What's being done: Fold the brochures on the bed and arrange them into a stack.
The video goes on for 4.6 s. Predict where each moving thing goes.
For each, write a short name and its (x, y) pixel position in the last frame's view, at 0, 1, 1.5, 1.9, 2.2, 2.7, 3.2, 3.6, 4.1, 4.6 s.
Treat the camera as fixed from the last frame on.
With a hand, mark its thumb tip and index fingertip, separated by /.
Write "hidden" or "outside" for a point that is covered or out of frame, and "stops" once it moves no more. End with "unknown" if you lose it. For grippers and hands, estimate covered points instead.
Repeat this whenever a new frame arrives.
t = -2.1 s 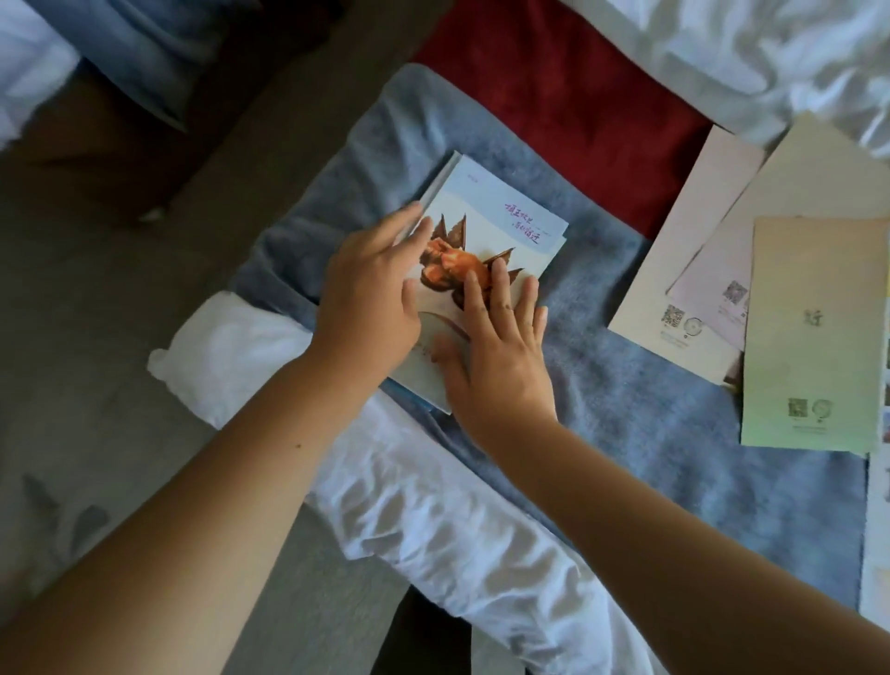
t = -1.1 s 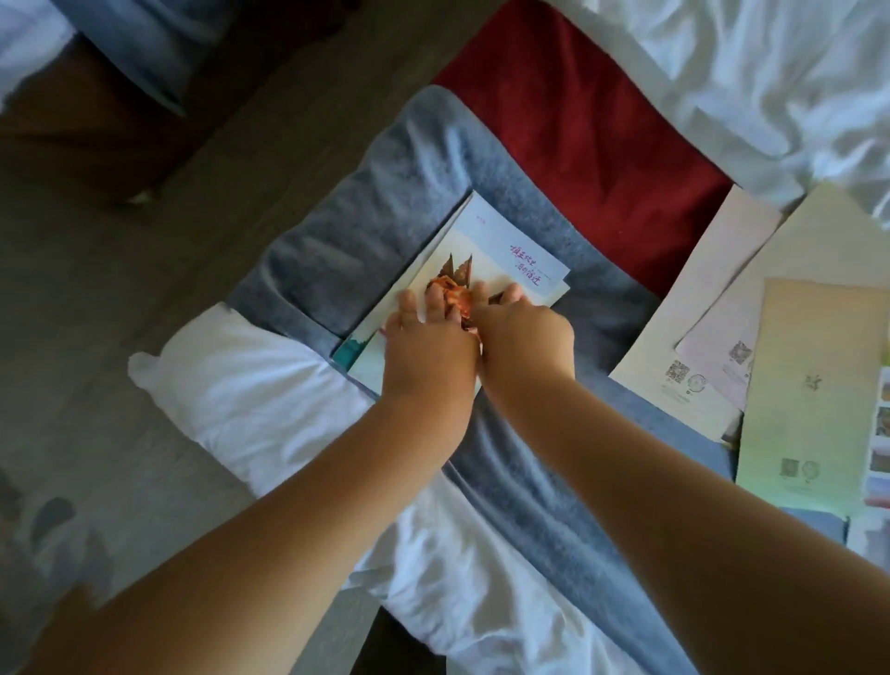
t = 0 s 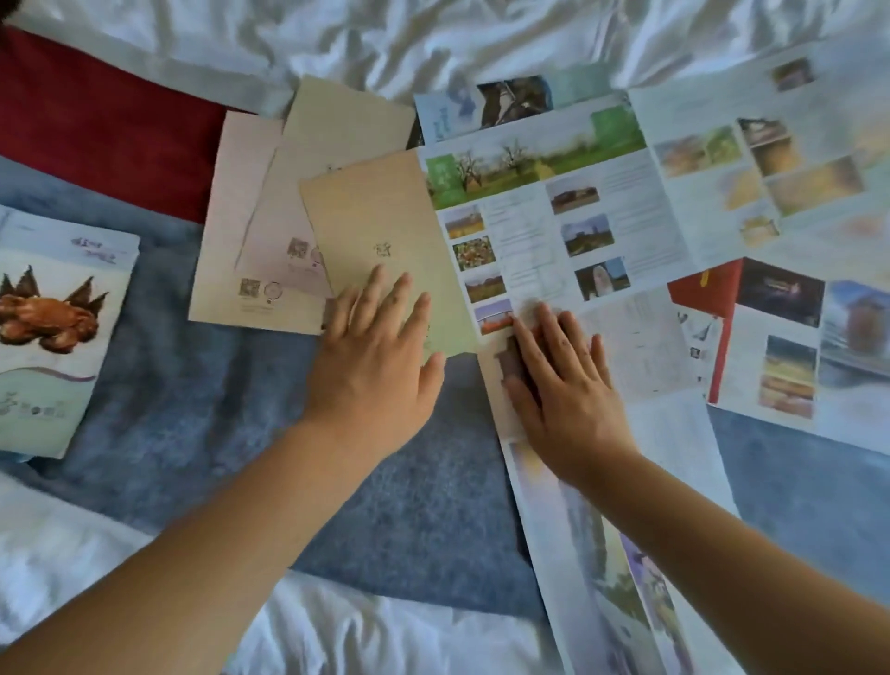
brochure with blossom cover and tan back: (612, 209) (588, 320) (526, 399) (527, 402) (519, 402) (548, 405) (630, 419) (660, 423) (561, 409) (437, 395)
left hand: (436, 347)/(420, 293) (345, 392)/(310, 329) (261, 443)/(248, 379) (265, 384)/(237, 325) (250, 362)/(219, 307) (369, 392)/(339, 319) (484, 397)/(417, 322) (554, 420)/(489, 338) (439, 400)/(391, 324) (306, 407)/(248, 331)
right hand: (516, 370)/(527, 312) (504, 392)/(512, 340) (467, 469)/(471, 415) (487, 417)/(508, 355) (483, 412)/(504, 351) (486, 416)/(504, 353) (624, 442)/(641, 389) (625, 442)/(642, 388) (539, 442)/(550, 385) (492, 423)/(507, 362)

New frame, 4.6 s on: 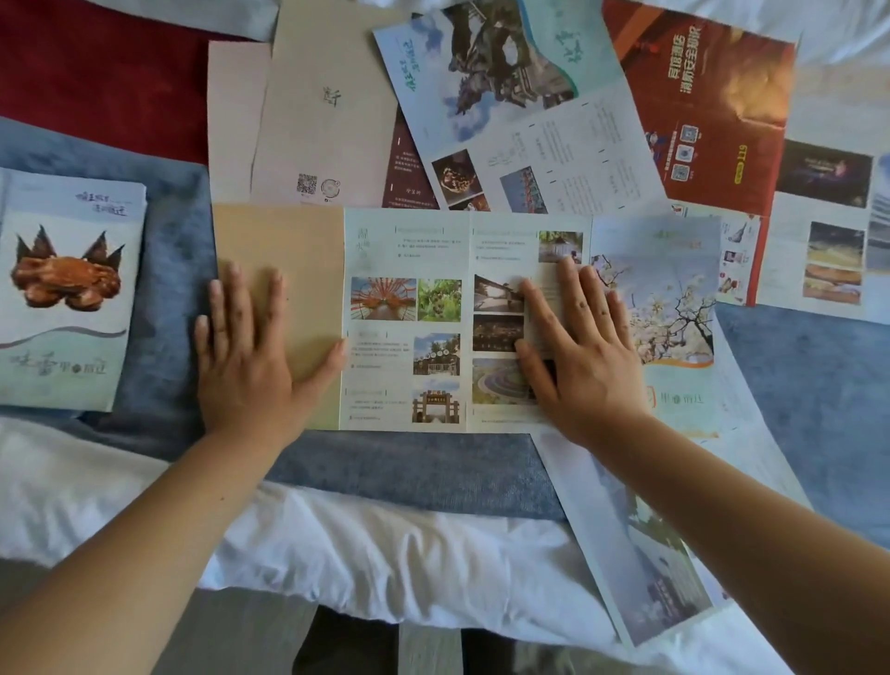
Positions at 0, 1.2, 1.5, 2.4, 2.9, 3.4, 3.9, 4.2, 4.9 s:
brochure with blossom cover and tan back: (469, 320) (591, 330) (612, 338) (549, 340) (383, 307) (312, 324) (228, 316) (66, 298) (35, 283)
left hand: (339, 342)/(271, 272) (566, 347)/(480, 262) (597, 354)/(540, 287) (591, 367)/(527, 293) (377, 319)/(339, 238) (303, 379)/(267, 320) (186, 362)/(193, 316) (23, 346)/(18, 293) (26, 328)/(17, 280)
right hand: (528, 340)/(537, 277) (641, 359)/(663, 303) (657, 359)/(661, 304) (590, 369)/(598, 310) (408, 368)/(413, 303) (343, 386)/(356, 319) (250, 398)/(256, 330) (115, 388)/(91, 319) (67, 381)/(67, 313)

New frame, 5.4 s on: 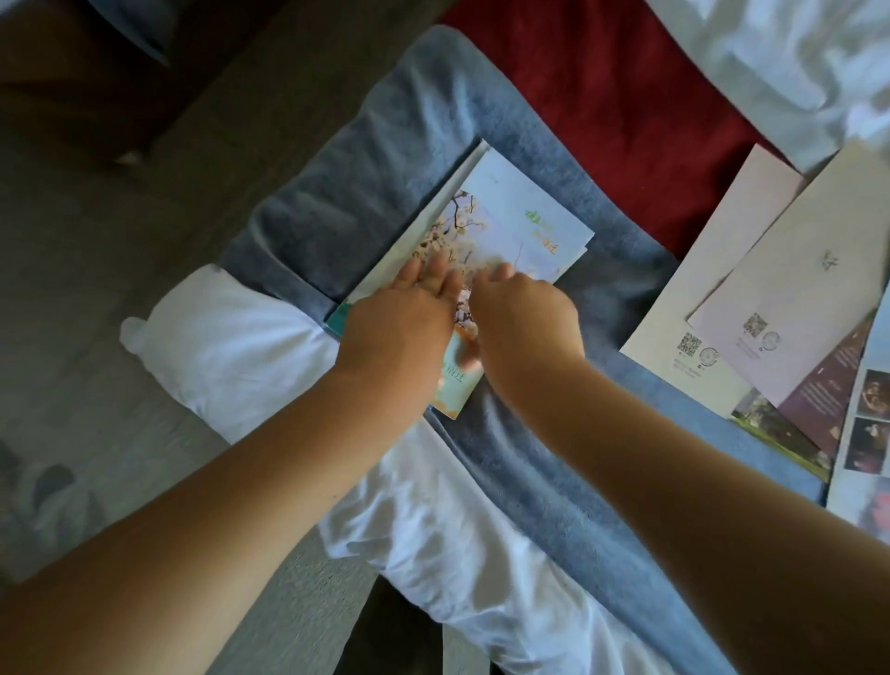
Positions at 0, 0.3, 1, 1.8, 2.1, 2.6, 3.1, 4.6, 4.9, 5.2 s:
light blue brochure with horse statue cover: (865, 445) (865, 445) (836, 512) (789, 505) (799, 514) (843, 520) (758, 515) (727, 531) (769, 558) (774, 565)
left hand: (441, 328)/(462, 245) (443, 339)/(458, 254) (711, 518)/(737, 449) outside outside (757, 670)/(771, 600) (808, 532)/(817, 453) (674, 486)/(672, 437) (729, 585)/(775, 551) (773, 639)/(820, 596)
right hand: (474, 347)/(492, 292) (463, 343)/(485, 283) (843, 552)/outside outside outside outside (884, 607)/outside (811, 618)/(860, 571) stops

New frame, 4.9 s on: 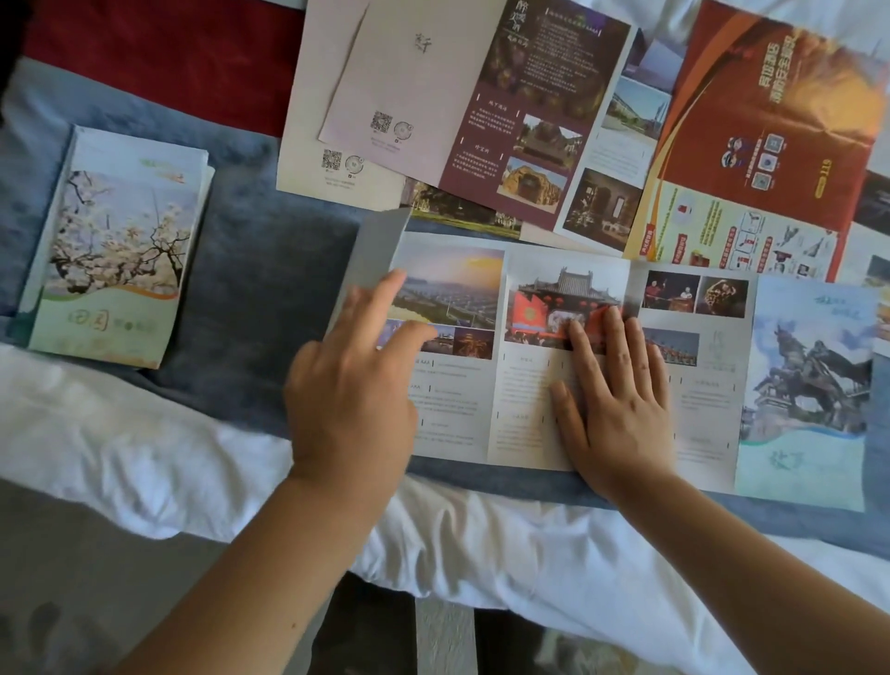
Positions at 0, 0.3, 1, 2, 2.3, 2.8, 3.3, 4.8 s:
light blue brochure with horse statue cover: (598, 365) (612, 370) (622, 366) (462, 343) (461, 345) (543, 354) (576, 353) (373, 306)
left hand: (367, 373)/(422, 330) (450, 404)/(494, 350) (495, 387)/(496, 327) (324, 336)/(255, 269) (329, 321)/(253, 266) (506, 350)/(443, 264) (582, 381)/(527, 305) (327, 355)/(296, 284)
right hand: (564, 383)/(587, 322) (564, 384)/(588, 323) (564, 381)/(588, 323) (585, 372)/(609, 309) (585, 370)/(609, 308) (597, 369)/(607, 311) (632, 377)/(645, 320) (342, 341)/(344, 268)

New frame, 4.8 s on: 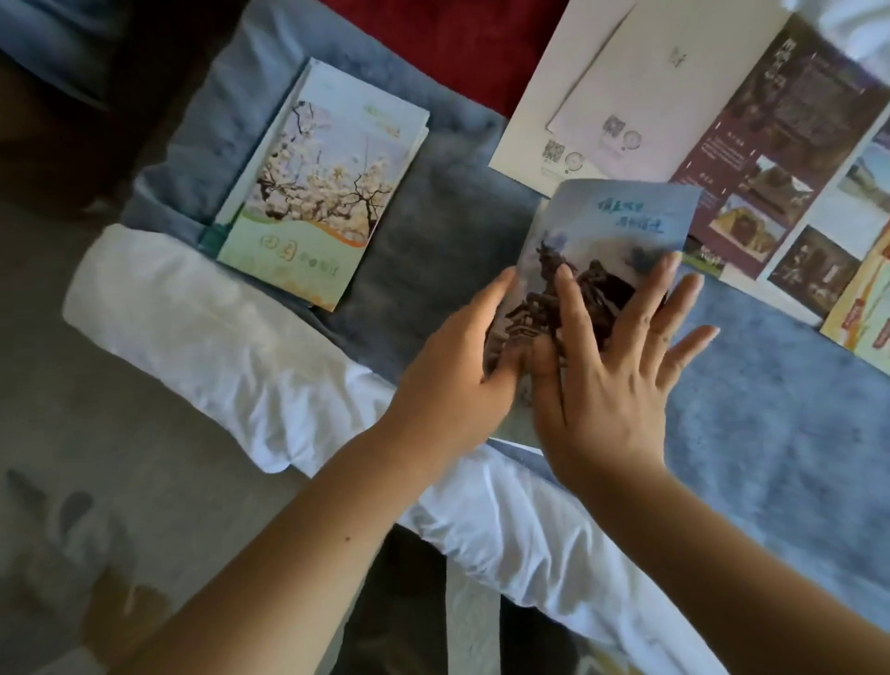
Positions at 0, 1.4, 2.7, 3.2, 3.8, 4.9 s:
light blue brochure with horse statue cover: (584, 309) (562, 326) (330, 181) (324, 181) stops
left hand: (528, 345)/(511, 267) (549, 350)/(537, 287) (272, 203)/(301, 150) (299, 235)/(289, 158) (322, 282)/(306, 187) (845, 263)/(818, 204)
right hand: (549, 335)/(575, 265) (576, 341)/(598, 285) (339, 252)/(345, 200) (334, 230)/(333, 138) (355, 235)/(344, 147) (883, 336)/(853, 310)

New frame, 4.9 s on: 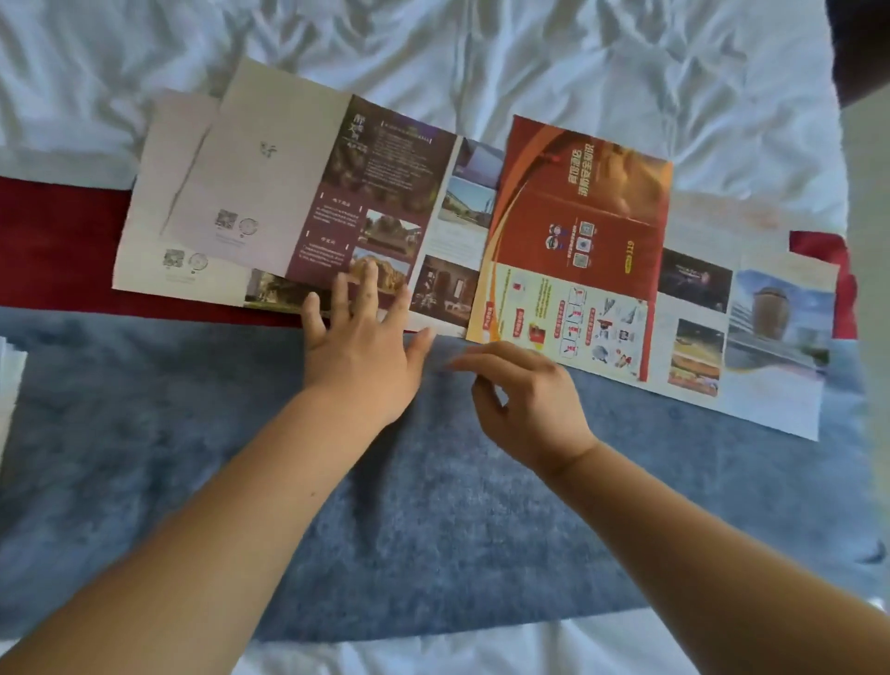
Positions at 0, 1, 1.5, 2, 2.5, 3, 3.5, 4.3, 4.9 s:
red fire safety brochure: (577, 244) (404, 382) (373, 418) (373, 398) (368, 395) (336, 397) (328, 413) (377, 407) (333, 418)
left hand: (429, 324)/(406, 275) (452, 352)/(434, 288) (342, 423)/(309, 362) (333, 369)/(321, 308) (394, 547)/(388, 484) (266, 459)/(239, 401) (283, 489)/(236, 428) (280, 479)/(265, 415) (178, 500)/(145, 439)
right hand: (487, 368)/(455, 359) (510, 400)/(501, 351) (409, 420)/(431, 356) (377, 473)/(384, 445) (309, 399)/(283, 352) (347, 484)/(371, 433) (340, 480)/(354, 465) (324, 466)/(338, 406) (289, 481)/(307, 415)

